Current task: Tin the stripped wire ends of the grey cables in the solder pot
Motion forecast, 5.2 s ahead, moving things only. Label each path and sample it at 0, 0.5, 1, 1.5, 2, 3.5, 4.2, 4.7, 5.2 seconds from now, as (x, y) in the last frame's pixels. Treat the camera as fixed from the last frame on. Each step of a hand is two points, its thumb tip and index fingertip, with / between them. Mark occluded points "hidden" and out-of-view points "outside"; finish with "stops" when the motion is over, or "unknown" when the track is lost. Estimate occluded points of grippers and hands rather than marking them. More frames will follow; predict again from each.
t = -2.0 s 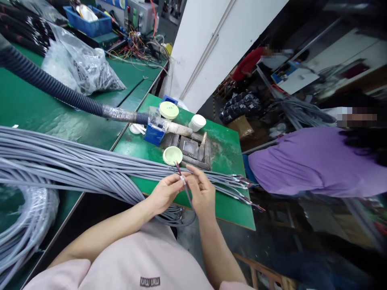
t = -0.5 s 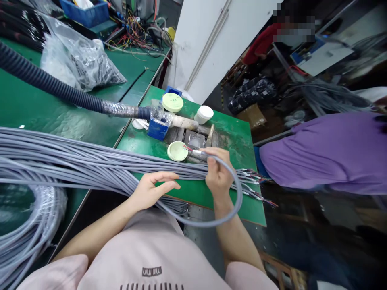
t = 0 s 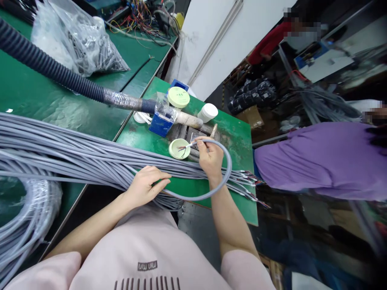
grey cable with stripped wire ends: (227, 174) (218, 176) (232, 171) (228, 156) (222, 154) (195, 232) (196, 255) (194, 266) (195, 242)
left hand: (168, 181)/(173, 179) (167, 180)/(172, 178) (168, 181)/(173, 178) (174, 175)/(179, 172) (174, 174)/(179, 172) (187, 192)/(177, 194) (195, 208)/(180, 205) (195, 213)/(184, 211) (196, 196)/(198, 190)
right hand: (200, 141)/(194, 141) (192, 141)/(188, 141) (205, 135)/(200, 135) (218, 128)/(213, 130) (212, 129)/(208, 131) (184, 208)/(179, 219) (190, 223)/(179, 231) (190, 230)/(183, 241) (215, 240)/(215, 255)

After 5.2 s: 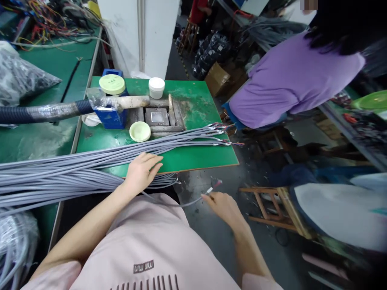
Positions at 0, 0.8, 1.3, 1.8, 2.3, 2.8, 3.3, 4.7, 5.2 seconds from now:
grey cable with stripped wire ends: hidden (185, 153) (214, 168) (183, 203) (174, 201) (173, 199) (174, 199) (196, 193) (188, 183)
left hand: (162, 164)/(164, 160) (177, 160)/(174, 155) (177, 174)/(176, 171) (174, 168)/(174, 172) (163, 161)/(163, 161) (162, 155)/(158, 158) (161, 155)/(160, 152) unknown
right hand: (202, 194)/(207, 206) (205, 143)/(200, 143) (267, 143)/(254, 135) (178, 182)/(172, 184) (175, 175)/(171, 178) (169, 175)/(168, 179) (169, 175)/(169, 179) (166, 165)/(166, 163) (154, 151)/(158, 152)

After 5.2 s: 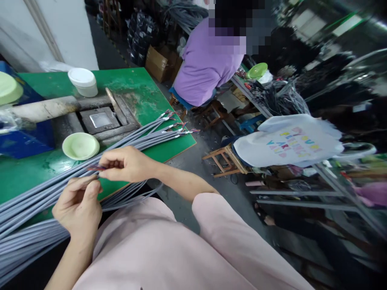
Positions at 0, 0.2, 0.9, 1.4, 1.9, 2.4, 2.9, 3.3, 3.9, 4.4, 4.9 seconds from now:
grey cable with stripped wire ends: (156, 190) (154, 178) (148, 166) (152, 152) (153, 152) (153, 151) (146, 168) (147, 194) (147, 200) (146, 205) (146, 202)
left hand: (100, 179)/(93, 177) (100, 178)/(93, 168) (92, 179)/(96, 176) (93, 184)/(97, 181) (93, 183)/(98, 180) (93, 183)/(97, 180) (98, 179)/(101, 176) (107, 171)/(108, 170) (121, 176)/(130, 177) (131, 181)/(134, 182) (110, 175)/(119, 175)
right hand: (101, 174)/(108, 172) (98, 145)/(106, 146) (81, 148)/(85, 148) (101, 120)/(103, 121) (106, 121)/(106, 122) (106, 121)/(107, 121) (108, 146)/(118, 144) (106, 173)/(112, 170) (124, 180)/(120, 162) (114, 169)/(120, 173) (130, 170)/(115, 171)

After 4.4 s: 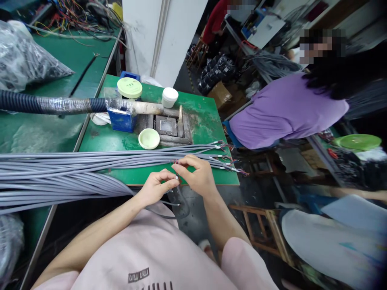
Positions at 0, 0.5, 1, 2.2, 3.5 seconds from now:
grey cable with stripped wire ends: (184, 209) (185, 206) (212, 186) (207, 154) (203, 196)
left hand: (178, 181)/(178, 184) (167, 168)/(170, 172) (152, 174)/(155, 170) (134, 168)/(138, 166) (154, 169)/(159, 165)
right hand: (174, 165)/(176, 171) (181, 173)/(173, 167) (172, 139)/(165, 135) (180, 110)/(179, 116) (176, 169)/(172, 161)

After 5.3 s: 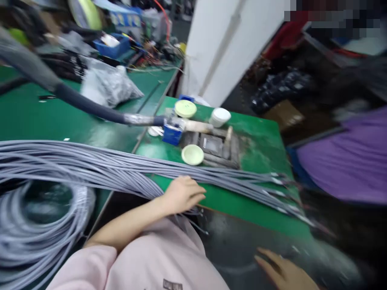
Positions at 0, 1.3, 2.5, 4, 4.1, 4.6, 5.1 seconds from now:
grey cable with stripped wire ends: hidden hidden (230, 262) (234, 255) (230, 247) (206, 219) (201, 200)
left hand: (206, 197)/(207, 196) (229, 191)/(221, 181) (230, 215)/(229, 214) (222, 203)/(222, 203) (220, 199)/(218, 199) (198, 183)/(195, 185) (183, 172)/(185, 173)
right hand: (256, 256)/(248, 253) (251, 211)/(240, 197) (227, 226)/(219, 227) (224, 202)/(220, 204) (221, 198)/(220, 203) (201, 182)/(203, 188) (187, 168)/(195, 179)

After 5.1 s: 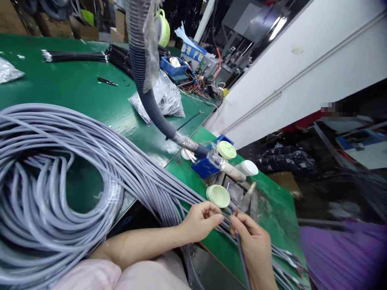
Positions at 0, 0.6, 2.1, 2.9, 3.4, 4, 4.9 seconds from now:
grey cable with stripped wire ends: (243, 262) (259, 284) (262, 274) (279, 289) outside outside outside
left hand: (227, 219)/(223, 218) (215, 223)/(217, 225) (217, 223)/(216, 224) (219, 223)/(217, 224) (259, 249)/(246, 242) (249, 260)/(244, 258) (242, 256)/(235, 256)
right hand: (230, 216)/(235, 232) (220, 191)/(222, 197) (244, 195)/(244, 198) (257, 202)/(256, 210) (254, 244)/(254, 258) (243, 267)/(246, 245) (251, 269)/(250, 259)

